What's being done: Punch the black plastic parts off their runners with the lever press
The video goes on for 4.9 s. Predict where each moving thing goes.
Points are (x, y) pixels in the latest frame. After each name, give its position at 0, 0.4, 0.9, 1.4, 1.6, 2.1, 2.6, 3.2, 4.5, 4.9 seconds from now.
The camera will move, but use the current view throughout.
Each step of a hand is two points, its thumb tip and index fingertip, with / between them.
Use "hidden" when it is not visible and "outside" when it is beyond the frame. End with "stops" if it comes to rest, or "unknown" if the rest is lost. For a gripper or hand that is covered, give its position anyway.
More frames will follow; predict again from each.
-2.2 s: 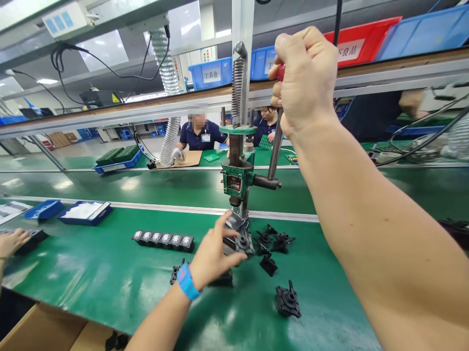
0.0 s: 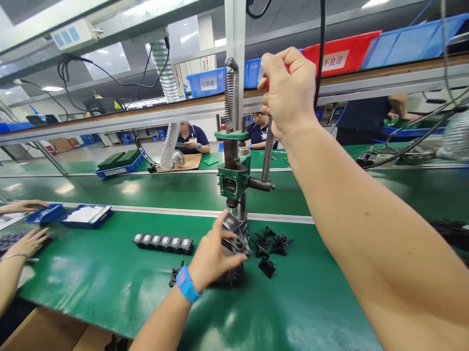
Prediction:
press lever with red knob: (269, 137) (270, 137) (263, 197) (272, 127) stops
black plastic pump assembly: (226, 277) (226, 277) (226, 277) (226, 277) (226, 277) (236, 272) (250, 285) (468, 338) hidden hidden
black plastic pump assembly: (239, 243) (230, 214) (233, 224) (237, 236) (264, 279) (249, 271) (266, 283) outside hidden hidden
row of black pump assemblies: (198, 276) (198, 276) (198, 276) (198, 276) (198, 276) (215, 272) (227, 284) (423, 323) hidden hidden
left hand: (243, 259)/(227, 211) (235, 221)/(221, 183) unknown
right hand: (265, 54)/(271, 71) (260, 50)/(269, 72) (198, 199)/(212, 226) unknown

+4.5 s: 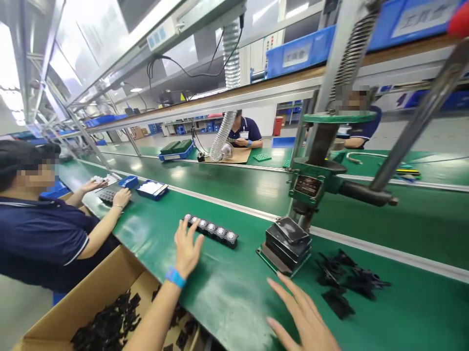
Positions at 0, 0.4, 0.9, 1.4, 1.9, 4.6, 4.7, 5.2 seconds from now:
row of black housings with white impellers: (211, 230) (208, 229) (261, 301) (283, 313) (283, 313) (283, 312) (282, 313) (281, 307)
black plastic cover with spout: (338, 303) (338, 303) (338, 303) (338, 303) (335, 302) outside outside outside
left hand: (202, 233)/(201, 220) (201, 218)/(204, 216) (250, 288)/(251, 266) outside/(274, 338) outside (269, 322)/(268, 280) (272, 317)/(271, 283) (294, 332)/(283, 283)

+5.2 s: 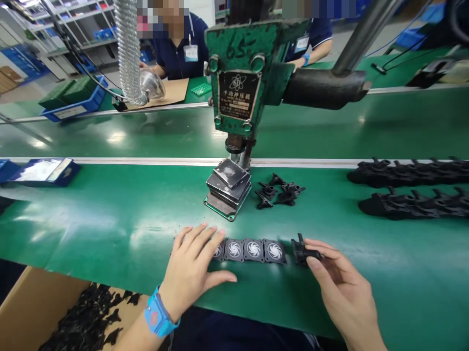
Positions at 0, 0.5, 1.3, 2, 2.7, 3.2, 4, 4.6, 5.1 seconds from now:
black plastic cover with spout: (304, 253) (280, 250) stops
black plastic cover with spout: hidden hidden (293, 196) (287, 231) (253, 247) (254, 248) hidden hidden hidden
black plastic cover with spout: hidden hidden hidden hidden hidden hidden (249, 252) (228, 248) (227, 248)
left hand: (237, 272)/(225, 232) (266, 259)/(279, 213) (279, 265)/(279, 242) (248, 262)/(255, 219) (244, 253)/(251, 211) (252, 258)/(253, 244) (225, 259)/(235, 215) (224, 252)/(232, 209) (226, 252)/(229, 206)
right hand: (310, 256)/(305, 247) (286, 252)/(283, 247) (296, 209)/(299, 206) (300, 235)/(292, 222) (263, 249)/(249, 247) (270, 247)/(258, 242) (261, 252)/(264, 244) (231, 245)/(230, 246) (232, 249)/(227, 249)

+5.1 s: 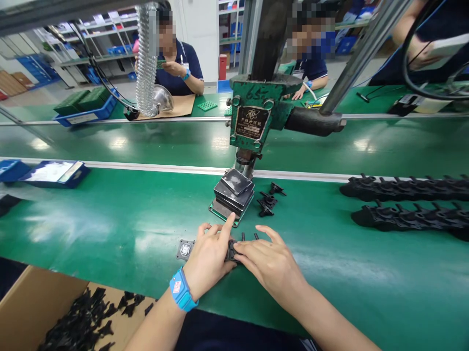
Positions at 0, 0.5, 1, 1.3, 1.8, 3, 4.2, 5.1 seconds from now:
black plastic cover with spout: hidden hidden hidden (267, 208) (288, 222) (216, 247) hidden hidden
black plastic cover with spout: hidden hidden hidden (268, 199) (268, 199) (268, 199) (206, 249) (193, 248)
left hand: (231, 256)/(236, 211) (232, 255)/(237, 211) (234, 261)/(243, 224) (238, 261)/(241, 243) (261, 266)/(263, 244) (212, 256)/(216, 216) (199, 255)/(201, 219) (196, 257)/(197, 214)
right hand: (238, 250)/(234, 251) (238, 249)/(237, 252) (237, 249)/(237, 252) (267, 218)/(259, 210) (291, 225)/(292, 219) (217, 243)/(218, 247) (210, 254)/(203, 245) (194, 251)/(188, 250)

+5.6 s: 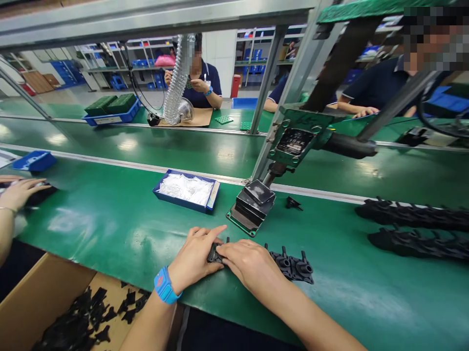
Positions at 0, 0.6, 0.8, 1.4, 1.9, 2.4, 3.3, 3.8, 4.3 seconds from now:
press lever with red knob: (414, 88) (414, 88) (414, 88) (414, 88) (414, 88) (414, 88) (414, 88) outside hidden
black plastic cover with spout: (293, 204) (295, 203) (307, 215) (306, 226) (197, 253) (199, 252) (224, 216) (274, 185) (274, 184)
left hand: (219, 262)/(228, 227) (210, 268)/(209, 222) (206, 262)/(207, 225) (206, 261)/(209, 225) (203, 260)/(204, 217) (202, 261)/(206, 220) (219, 224)/(211, 181) (272, 198)/(265, 156) (270, 196)/(272, 160)
right hand: (224, 256)/(217, 253) (294, 208)/(287, 204) (299, 213)/(297, 212) (306, 225)/(306, 219) (207, 251)/(201, 253) (206, 249)/(204, 253) (383, 147)/(401, 128) unknown

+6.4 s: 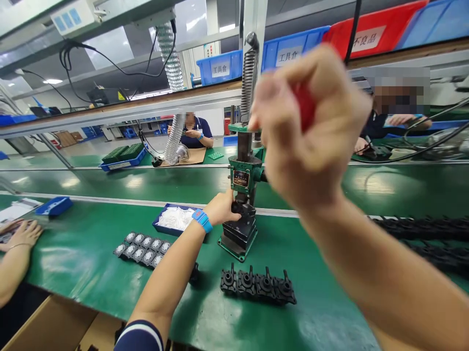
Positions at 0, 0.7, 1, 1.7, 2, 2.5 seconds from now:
black plastic cover with spout: (239, 207) (214, 220) (215, 233) (204, 243) (201, 244) (200, 246)
left hand: (238, 216)/(239, 195) (217, 228)/(222, 212) (211, 243)/(219, 212) (199, 254)/(205, 215) (196, 254)/(202, 216) (196, 256)/(201, 218)
right hand: (269, 96)/(266, 127) (282, 187)/(281, 192) (253, 219)/(240, 209) (245, 216)/(242, 209) (242, 218)/(240, 209) (248, 217)/(241, 214)

